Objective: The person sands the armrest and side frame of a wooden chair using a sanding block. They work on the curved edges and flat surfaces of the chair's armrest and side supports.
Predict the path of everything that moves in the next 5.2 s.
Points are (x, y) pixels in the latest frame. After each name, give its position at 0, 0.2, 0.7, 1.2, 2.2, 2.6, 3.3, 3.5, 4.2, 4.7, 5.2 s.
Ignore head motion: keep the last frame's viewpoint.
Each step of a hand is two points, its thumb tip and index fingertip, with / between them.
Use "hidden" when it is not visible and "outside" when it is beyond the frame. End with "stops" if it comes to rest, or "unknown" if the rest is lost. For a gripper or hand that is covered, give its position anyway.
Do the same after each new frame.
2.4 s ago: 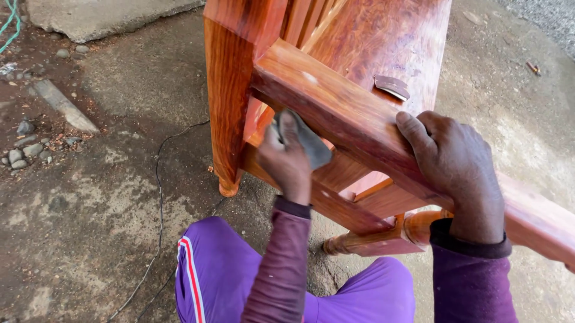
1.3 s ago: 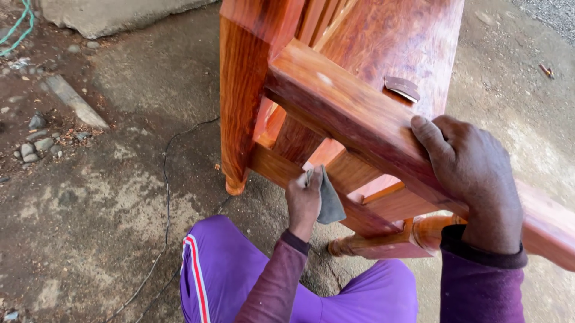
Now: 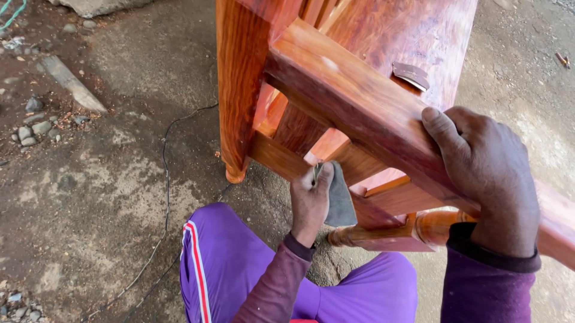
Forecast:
folded gray sandpaper: (338, 196) (347, 178) (325, 192) (290, 195) (302, 152) (312, 144) (321, 132) (305, 156) (309, 155) (308, 157) (316, 137)
left hand: (329, 166)/(333, 182) (331, 153)/(333, 170) (316, 167)/(315, 179) (291, 177)/(281, 187) (303, 141)/(292, 145) (321, 139)/(306, 144) (322, 131)/(305, 141) (303, 150)/(294, 151) (308, 146)/(295, 151) (312, 145)/(299, 150) (327, 130)/(302, 136)

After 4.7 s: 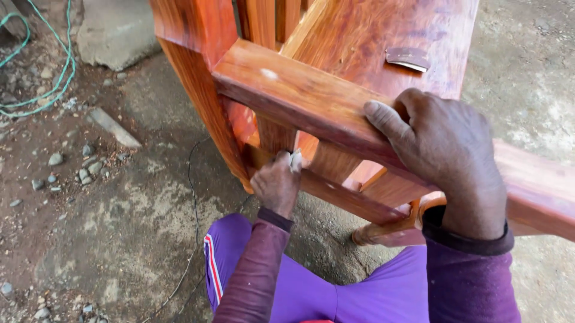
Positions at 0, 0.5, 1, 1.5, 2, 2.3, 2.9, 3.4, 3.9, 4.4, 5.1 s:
folded gray sandpaper: (296, 161) (293, 142) (297, 145) (299, 157) (295, 161) (293, 164) (296, 155) (297, 159) (298, 142) (294, 139) (284, 141)
left hand: (297, 149)/(286, 156) (301, 134)/(280, 142) (303, 142)/(282, 151) (295, 150)/(283, 157) (294, 156)/(282, 161) (294, 159)/(282, 162) (296, 153)/(283, 158) (296, 154)/(286, 155) (301, 141)/(282, 149) (294, 135)/(280, 136) (286, 128)/(278, 132)

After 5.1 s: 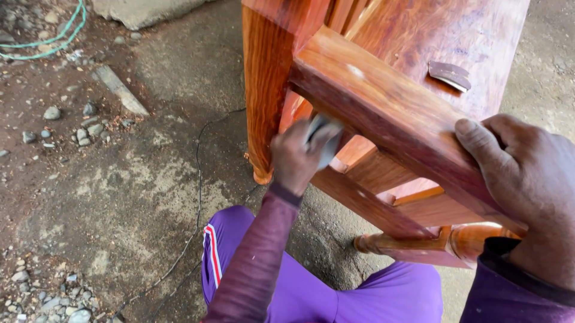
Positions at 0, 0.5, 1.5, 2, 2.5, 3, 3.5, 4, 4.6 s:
folded gray sandpaper: (324, 140) (336, 131) (319, 170) (313, 174) (313, 171) (337, 150) (317, 165) (310, 188) (337, 170)
left hand: (332, 126)/(318, 129) (339, 122)/(323, 127) (326, 155)/(313, 155) (319, 160)/(306, 160) (320, 159)/(305, 152) (335, 149)/(324, 147) (318, 158)/(305, 151) (316, 172)/(311, 171) (334, 165)/(326, 164)

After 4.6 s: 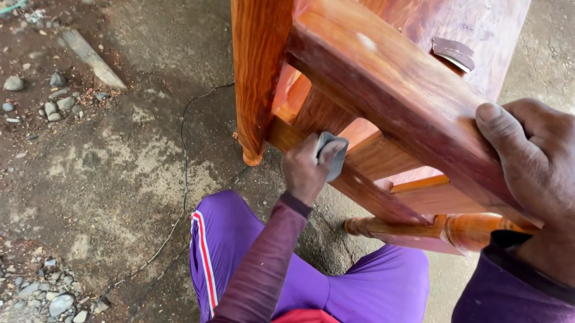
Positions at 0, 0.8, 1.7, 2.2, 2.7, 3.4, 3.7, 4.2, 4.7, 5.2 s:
folded gray sandpaper: (332, 154) (308, 155) (287, 107) (299, 112) (294, 122) (288, 112) (301, 120) (304, 121) (321, 95) (309, 114)
left hand: (329, 150)/(320, 148) (313, 151)/(312, 151) (287, 118)/(278, 114) (309, 123)/(293, 99) (303, 133)/(289, 105) (289, 101)/(282, 100) (302, 124)/(295, 101) (306, 124)/(296, 107) (320, 117)/(306, 91) (313, 126)/(301, 104)
right hand: (477, 110)/(481, 130) (477, 112)/(480, 127) (489, 110)/(460, 144) (493, 106)/(477, 129) (484, 106)/(483, 127) (485, 109)/(490, 127) (482, 106)/(491, 126) (488, 104)/(490, 123) stops

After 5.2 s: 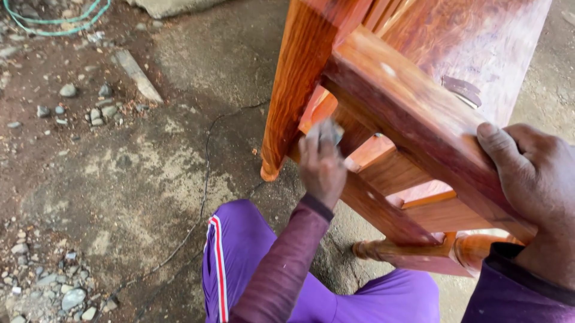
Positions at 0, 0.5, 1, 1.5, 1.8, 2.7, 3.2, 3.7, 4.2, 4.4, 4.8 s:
folded gray sandpaper: (331, 132) (327, 136) (346, 131) (327, 109) (335, 110) (289, 144) (313, 140) (317, 146) (312, 155) (318, 150) (308, 151)
left hand: (334, 143)/(325, 123) (328, 141)/(322, 122) (332, 112)/(329, 102) (324, 107)/(321, 100) (333, 119)/(325, 107) (293, 148)/(292, 135) (308, 153)/(310, 126) (317, 147)/(312, 130) (313, 149)/(313, 128) (313, 143)/(316, 129) (305, 154)/(304, 132)

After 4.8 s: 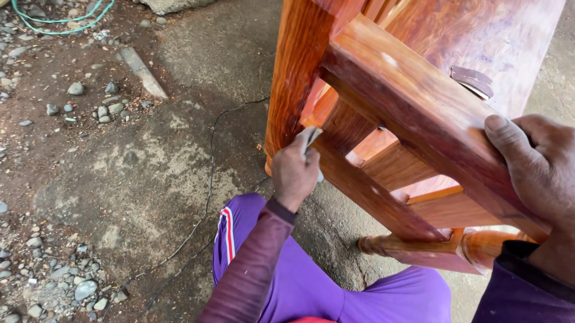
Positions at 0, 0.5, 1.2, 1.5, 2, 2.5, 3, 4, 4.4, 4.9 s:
folded gray sandpaper: (311, 145) (314, 144) (312, 141) (292, 171) (318, 138) (308, 132) (312, 130) (307, 140) (289, 142) (317, 140)
left hand: (308, 148)/(306, 127) (310, 150)/(307, 125) (305, 152)/(305, 127) (292, 158)/(288, 155) (319, 155)/(314, 128) (307, 142)/(306, 117) (304, 145)/(309, 126) (303, 153)/(297, 146) (289, 155)/(283, 151) (330, 149)/(312, 130)
right hand: (491, 117)/(488, 135) (486, 118)/(487, 136) (487, 119)/(478, 142) (481, 119)/(483, 135) (489, 116)/(486, 137) (485, 120)/(485, 136) (481, 120)/(486, 135) (489, 114)/(495, 125) stops

